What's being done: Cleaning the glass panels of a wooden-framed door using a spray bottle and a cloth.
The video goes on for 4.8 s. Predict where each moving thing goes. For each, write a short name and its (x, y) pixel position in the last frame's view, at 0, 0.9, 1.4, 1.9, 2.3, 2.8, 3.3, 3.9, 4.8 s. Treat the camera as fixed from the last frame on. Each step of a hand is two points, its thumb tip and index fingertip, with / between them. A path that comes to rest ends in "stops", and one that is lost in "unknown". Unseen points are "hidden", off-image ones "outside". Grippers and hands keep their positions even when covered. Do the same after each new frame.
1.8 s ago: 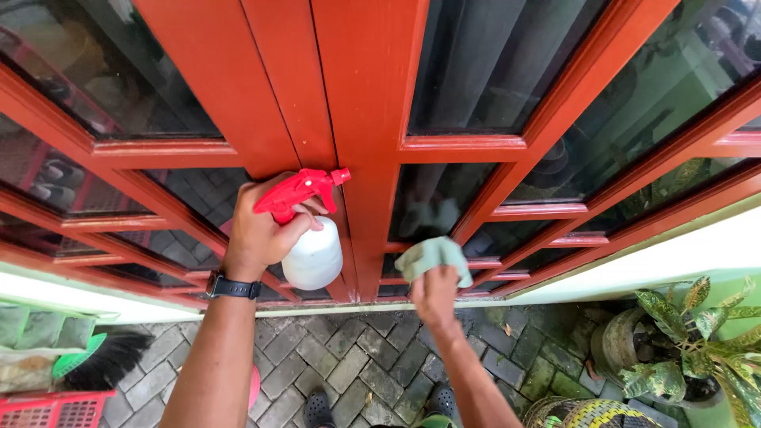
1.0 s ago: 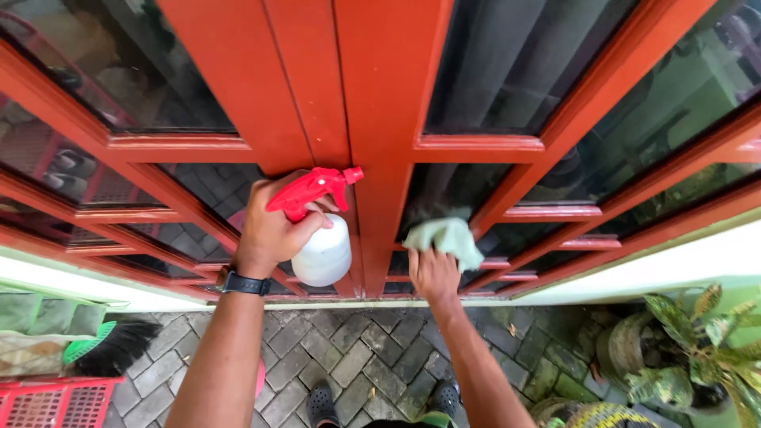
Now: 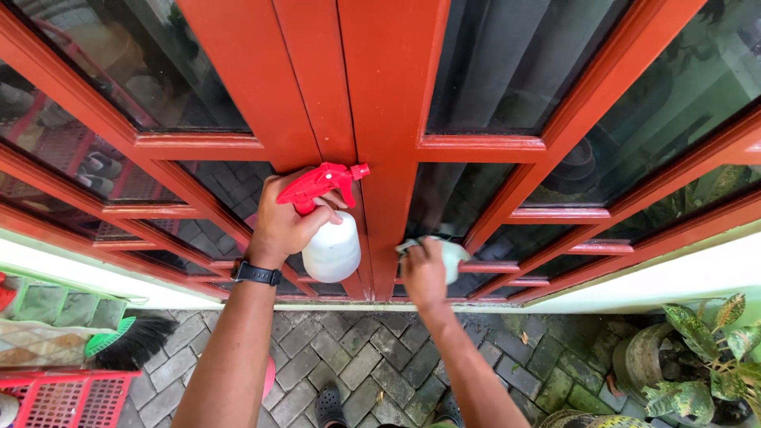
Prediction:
white spray bottle with red trigger: (328, 228) (327, 229) (333, 231) (323, 232) (326, 232) (333, 238) (339, 241) (335, 235) (324, 234)
light green cloth: (440, 256) (428, 266) (442, 254) (442, 257) (426, 249) (448, 257) (404, 262) (435, 260) (403, 252)
right hand: (406, 257)/(409, 250) (437, 259)/(441, 251) (444, 252)/(451, 254) (452, 249)/(463, 253) (423, 243)/(434, 250) (452, 254)/(462, 252) (413, 251)/(414, 250) (453, 255)/(458, 252) (414, 231)/(409, 231)

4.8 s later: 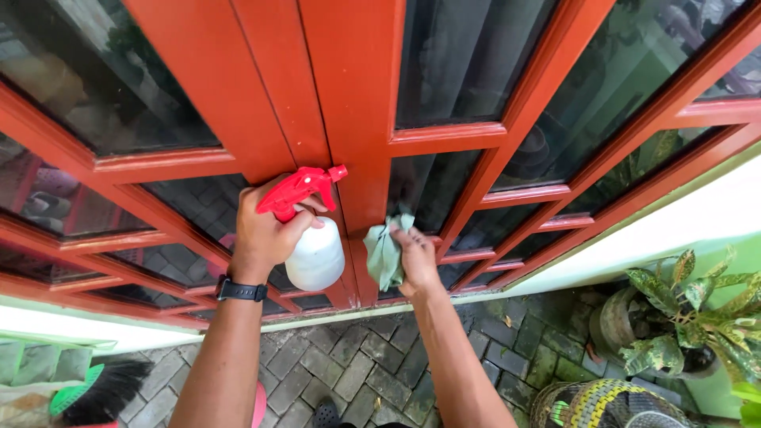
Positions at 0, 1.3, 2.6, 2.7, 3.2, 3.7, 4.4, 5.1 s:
white spray bottle with red trigger: (312, 234) (305, 217) (298, 222) (296, 222) (299, 228) (298, 233) (300, 230) (309, 228)
light green cloth: (386, 248) (369, 255) (391, 206) (409, 172) (385, 250) (424, 128) (446, 165) (447, 201)
left hand: (310, 212)/(317, 199) (302, 195)/(309, 181) (299, 195)/(307, 180) (299, 194)/(307, 175) (305, 204)/(307, 188) (303, 208)/(307, 186) (307, 207)/(308, 188) (307, 205)/(313, 189)
right hand: (395, 227)/(390, 227) (379, 245)/(384, 236) (407, 186)/(399, 179) (422, 166)/(422, 149) (387, 271)/(386, 261) (367, 163)/(375, 130) (410, 180)/(429, 148) (414, 217)/(431, 192)

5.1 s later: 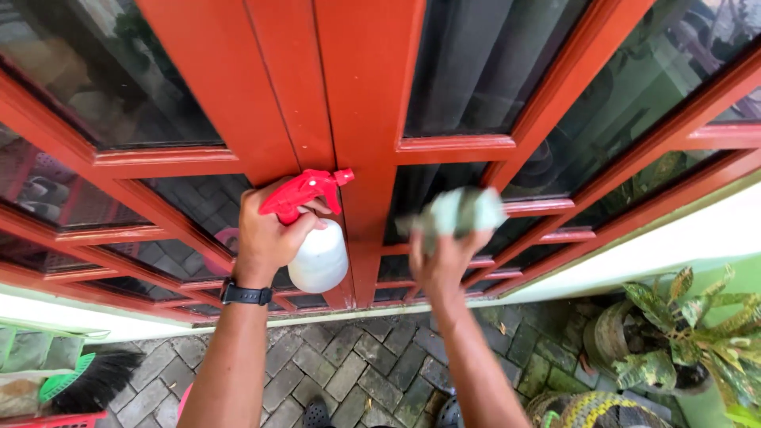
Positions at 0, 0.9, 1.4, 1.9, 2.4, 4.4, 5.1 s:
white spray bottle with red trigger: (314, 237) (309, 237) (317, 245) (329, 290) (335, 294) (314, 344) (324, 349)
light green cloth: (455, 215) (451, 162) (395, 233) (417, 164) (433, 193) (355, 218) (421, 213)
left hand: (313, 213)/(321, 198) (311, 214)/(317, 198) (294, 229)/(292, 188) (304, 266)/(295, 227) (321, 266)/(315, 235) (297, 324)/(289, 283) (312, 326)/(309, 285)
right hand: (420, 229)/(440, 205) (394, 193)/(399, 163) (375, 266)/(368, 246) (375, 209)/(383, 191) (407, 207)/(422, 186) (368, 204)/(348, 179) (384, 229)/(392, 225)

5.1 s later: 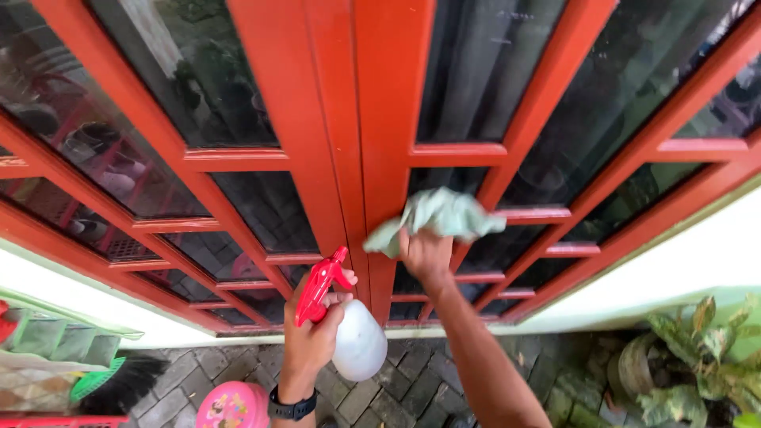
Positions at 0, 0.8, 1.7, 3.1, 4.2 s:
white spray bottle with red trigger: (350, 322) (390, 334) (415, 324) (492, 309) (497, 328)
light green cloth: (438, 219) (484, 213) (486, 235) (577, 262) hidden
left hand: (339, 302)/(339, 265) (380, 317)/(386, 282) (403, 306)/(410, 275) (481, 292)/(485, 261) (528, 283)/(509, 276)
right hand: (404, 232)/(411, 229) (435, 220)/(444, 201) (469, 239)/(475, 223) (551, 267)/(558, 250) (512, 330)/(490, 328)

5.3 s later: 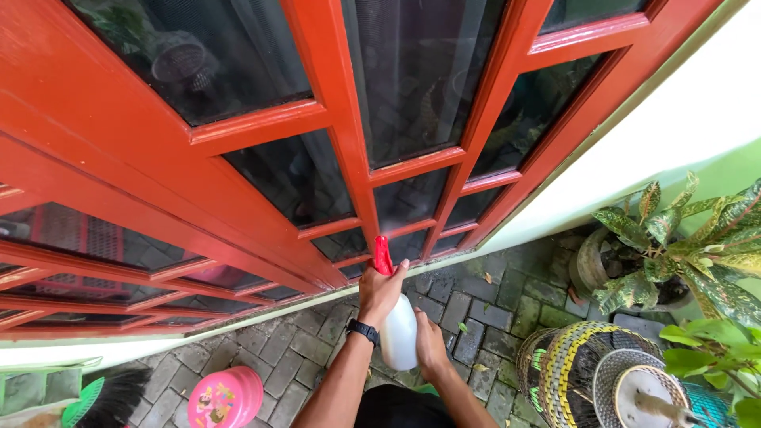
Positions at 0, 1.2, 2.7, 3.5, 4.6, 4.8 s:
white spray bottle with red trigger: (395, 317) (429, 294) (433, 340) (419, 285) (430, 281) (429, 279)
left hand: (404, 262)/(391, 273) (432, 243)/(427, 250) (441, 293)/(438, 275) (418, 236)/(413, 247) (440, 232)/(427, 246) (443, 229)/(431, 239)
right hand: (419, 310)/(406, 316) (452, 289)/(437, 301) (443, 261)/(434, 272) (417, 310)/(439, 299) (421, 300)/(445, 293) (424, 302)/(445, 294)

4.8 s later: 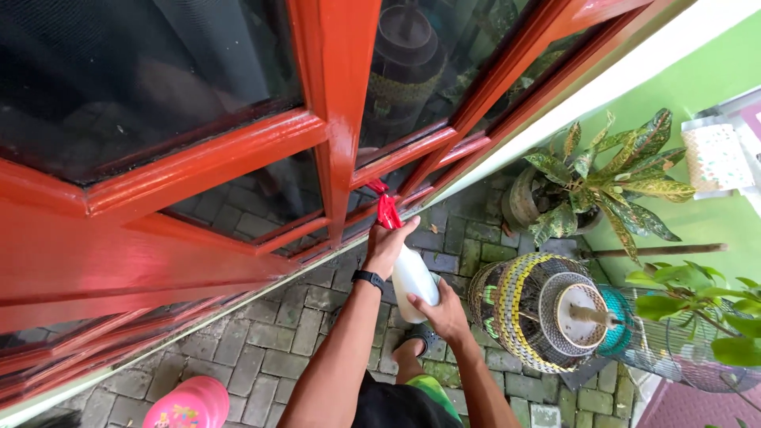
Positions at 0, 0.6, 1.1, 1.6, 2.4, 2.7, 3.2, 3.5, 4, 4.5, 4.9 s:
white spray bottle with red trigger: (409, 273) (404, 278) (396, 280) (399, 272) (400, 273) (401, 289) (366, 336) (357, 334) (389, 296) (421, 272) (422, 281)
light green cloth: hidden hidden hidden hidden hidden (428, 274) (392, 282) (391, 282) hidden hidden hidden
left hand: (416, 219)/(404, 230) (400, 223)/(381, 234) (377, 230)/(354, 238) (368, 233)/(352, 242) (379, 235)/(376, 237) (389, 247)/(381, 241) (382, 296)/(383, 277) (375, 285)/(369, 258) (380, 239)/(368, 250) (434, 223)/(401, 207) (427, 223)/(398, 223)
right hand: (410, 300)/(426, 284) (414, 294)/(417, 287) (415, 288)/(400, 288) (416, 278)/(399, 278) (413, 297)/(433, 279) (418, 262)/(424, 278) (374, 246)/(372, 261) (374, 240)/(369, 256) (391, 322)/(396, 294) (415, 309)/(426, 268) (426, 307)/(414, 259)

